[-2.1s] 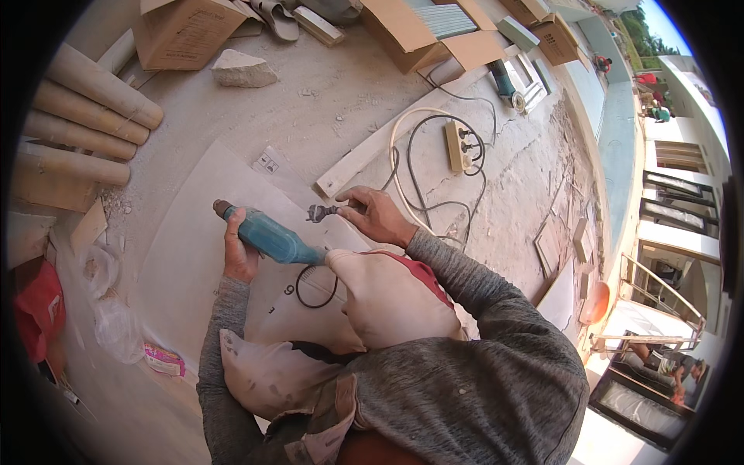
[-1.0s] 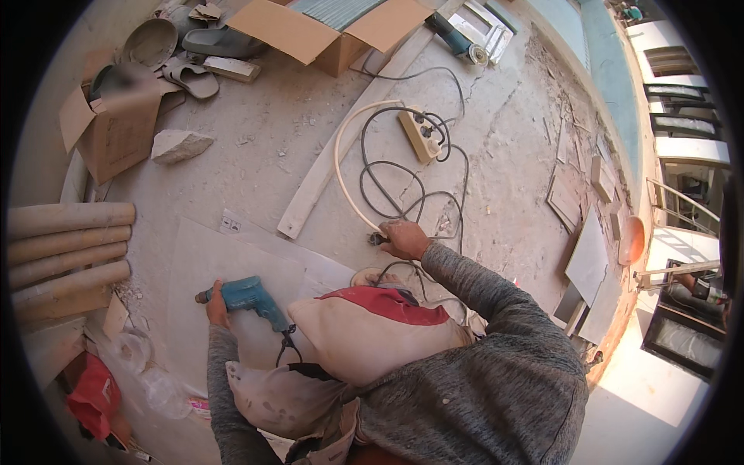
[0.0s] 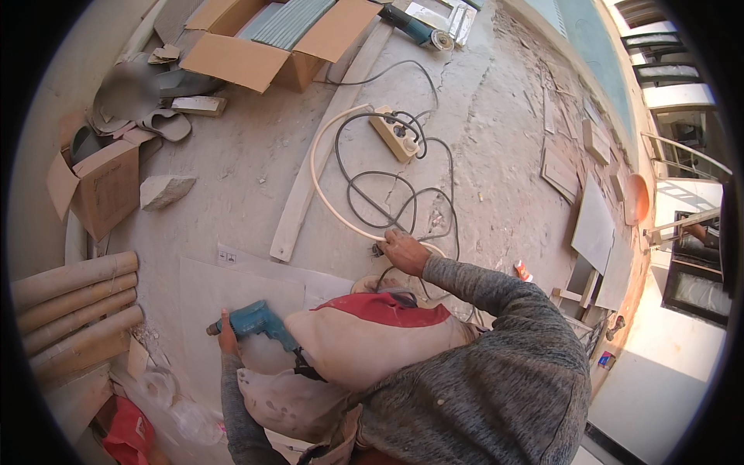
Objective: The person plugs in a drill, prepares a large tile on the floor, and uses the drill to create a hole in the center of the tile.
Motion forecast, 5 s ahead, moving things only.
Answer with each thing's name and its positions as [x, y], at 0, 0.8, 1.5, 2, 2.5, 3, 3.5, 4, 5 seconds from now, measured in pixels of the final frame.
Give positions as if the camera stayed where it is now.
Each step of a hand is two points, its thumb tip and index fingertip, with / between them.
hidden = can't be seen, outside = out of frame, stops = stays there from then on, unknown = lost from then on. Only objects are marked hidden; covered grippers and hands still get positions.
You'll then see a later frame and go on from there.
black drill plug with cord: [379, 249] [460, 102] [411, 124] [405, 139] [405, 143] [435, 137] [467, 124] [426, 162] hidden
gold drill bit: hidden [198, 325] [372, 163] hidden hidden hidden [390, 168] [382, 169] [385, 198]
left hand: [223, 311]/[234, 321] [209, 317]/[209, 329] [386, 170]/[371, 168] [400, 157]/[371, 132] [402, 160]/[379, 134] [397, 160]/[377, 147] [411, 174]/[391, 167] [398, 170]/[384, 171] [387, 209]/[378, 200]
right hand: [386, 252]/[385, 246] [457, 111]/[455, 109] [405, 135]/[409, 135] [402, 148]/[407, 150] [404, 145]/[412, 146] [435, 142]/[438, 137] [470, 130]/[466, 135] [441, 165]/[435, 163] [410, 140]/[415, 142]

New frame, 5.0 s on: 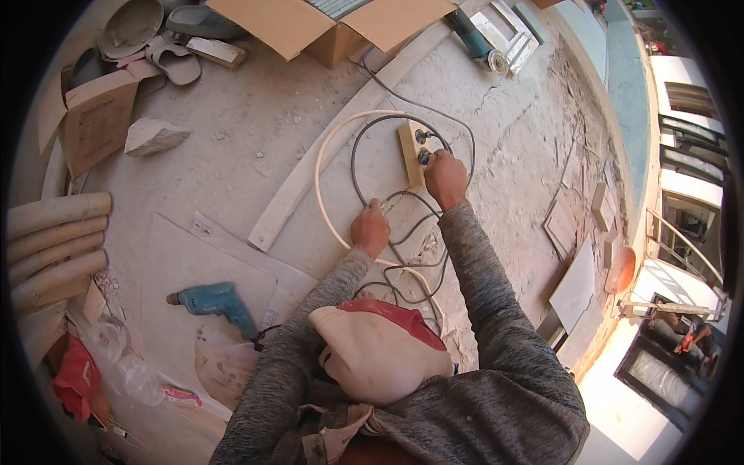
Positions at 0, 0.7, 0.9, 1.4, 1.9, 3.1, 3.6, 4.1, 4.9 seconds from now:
teal electric drill: [209, 299] [209, 299] [209, 299] [209, 299] [209, 299] [210, 300] [198, 286] [173, 336] [170, 350]
cream power strip: [413, 152] [413, 152] [413, 150] [412, 149] [411, 150] [402, 174] stops
gold drill bit: [385, 206] [393, 186] [396, 181] [402, 167] [403, 171] [144, 296] [133, 305] [118, 319] [114, 332]
left hand: [383, 219]/[377, 206] [406, 203]/[391, 191] [419, 182]/[402, 169] [413, 175]/[401, 168] [414, 175]/[403, 170] [144, 293]/[148, 289] [175, 293]/[187, 285] [133, 319]/[134, 313] [138, 332]/[142, 330]
right hand: [432, 156]/[435, 159] [431, 154]/[433, 158] [431, 159]/[432, 160] [428, 159]/[430, 160] [422, 158]/[425, 160] [238, 304]/[249, 294] [222, 272]/[222, 276] [220, 321]/[204, 315] [222, 319]/[208, 323]

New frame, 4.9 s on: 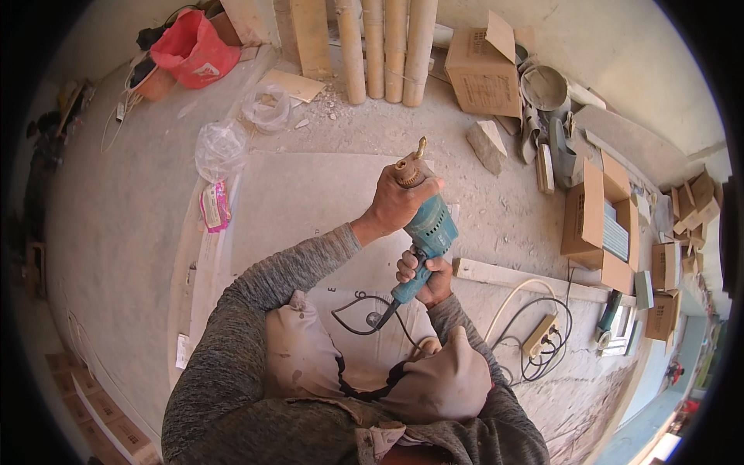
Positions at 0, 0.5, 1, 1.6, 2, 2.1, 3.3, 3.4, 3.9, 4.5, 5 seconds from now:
teal electric drill: [429, 223] [433, 226] [432, 221] [432, 218] [433, 218] [434, 218] [439, 211] [439, 211] [444, 209] [444, 208] [437, 217]
gold drill bit: [421, 149] [425, 149] [417, 144] [414, 143] [415, 144] [416, 145] [376, 119] [377, 121] [382, 126] [386, 115] [387, 119]
left hand: [440, 185]/[435, 188] [437, 194]/[446, 188] [434, 186]/[438, 182] [433, 178]/[429, 184] [437, 181]/[435, 182] [437, 181]/[436, 184] [389, 118]/[350, 80] [391, 118]/[352, 81] [395, 126]/[403, 120] [445, 160]/[443, 154] [448, 174]/[442, 184]
right hand: [433, 264]/[412, 248] [436, 264]/[416, 250] [421, 249]/[415, 241] [419, 249]/[417, 243] [418, 251]/[418, 243] [420, 250]/[418, 244] [433, 247]/[436, 240] [433, 246]/[437, 239] [435, 244]/[444, 234] [442, 246]/[430, 235] [443, 258]/[423, 245]

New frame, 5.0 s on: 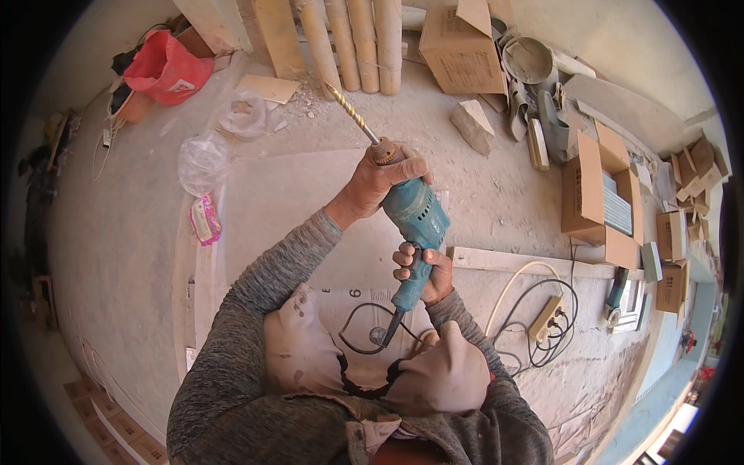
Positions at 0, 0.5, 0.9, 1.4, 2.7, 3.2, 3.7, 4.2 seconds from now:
teal electric drill: [415, 212] [412, 214] [412, 215] [418, 206] [321, 260] [310, 256] [303, 254] [291, 248]
gold drill bit: [352, 114] [359, 117] [358, 116] [355, 110] [294, 224] [286, 223] [284, 221] [279, 217]
left hand: [422, 164]/[417, 176] [422, 166]/[418, 178] [420, 164]/[416, 177] [421, 154]/[418, 167] [302, 378]/[298, 371] [298, 380]/[295, 373] [290, 360]/[289, 357] [280, 249]/[278, 259]
right hand: [430, 252]/[408, 239] [428, 252]/[405, 241] [428, 252]/[406, 242] [436, 248]/[414, 234] [330, 298]/[347, 262] [316, 290]/[332, 256] [310, 286]/[324, 252] [303, 287]/[318, 256]

